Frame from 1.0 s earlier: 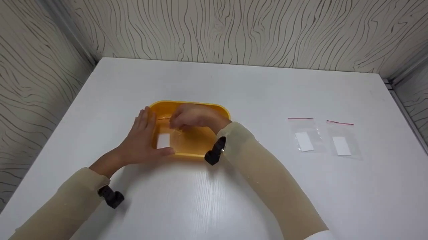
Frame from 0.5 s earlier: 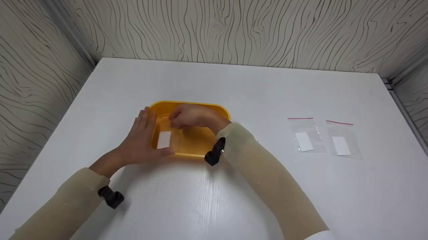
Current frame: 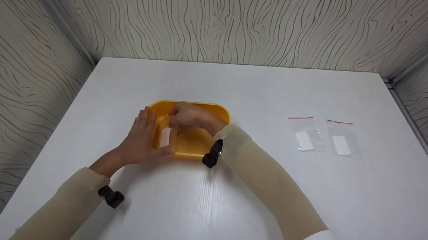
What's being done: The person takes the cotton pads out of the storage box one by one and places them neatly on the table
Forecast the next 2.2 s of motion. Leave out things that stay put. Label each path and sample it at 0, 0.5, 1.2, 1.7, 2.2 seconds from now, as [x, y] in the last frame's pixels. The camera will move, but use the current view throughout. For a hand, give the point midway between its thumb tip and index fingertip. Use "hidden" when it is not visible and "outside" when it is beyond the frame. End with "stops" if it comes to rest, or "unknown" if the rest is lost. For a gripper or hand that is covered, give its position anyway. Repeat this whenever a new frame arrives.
clear zip bag with white cotton pad: [168, 132] [170, 131] [172, 130] [174, 127] [178, 125]
right hand: [175, 126] [176, 125] [174, 123] [176, 120] [179, 118]

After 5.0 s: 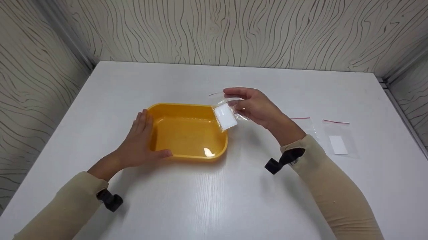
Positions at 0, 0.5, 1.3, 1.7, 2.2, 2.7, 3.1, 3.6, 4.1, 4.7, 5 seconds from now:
clear zip bag with white cotton pad: [228, 112] [241, 112] [256, 118] [265, 123] [272, 129] [272, 134] [273, 135] [272, 136] [269, 136] stops
right hand: [234, 106] [247, 106] [262, 113] [270, 118] [277, 124] [277, 127] [278, 127] [281, 126] [282, 129] [280, 132] [278, 134]

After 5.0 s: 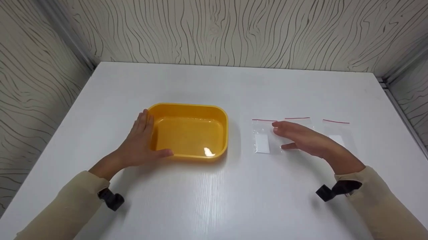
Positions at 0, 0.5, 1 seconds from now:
right hand: [279, 134] [283, 131] [291, 119]

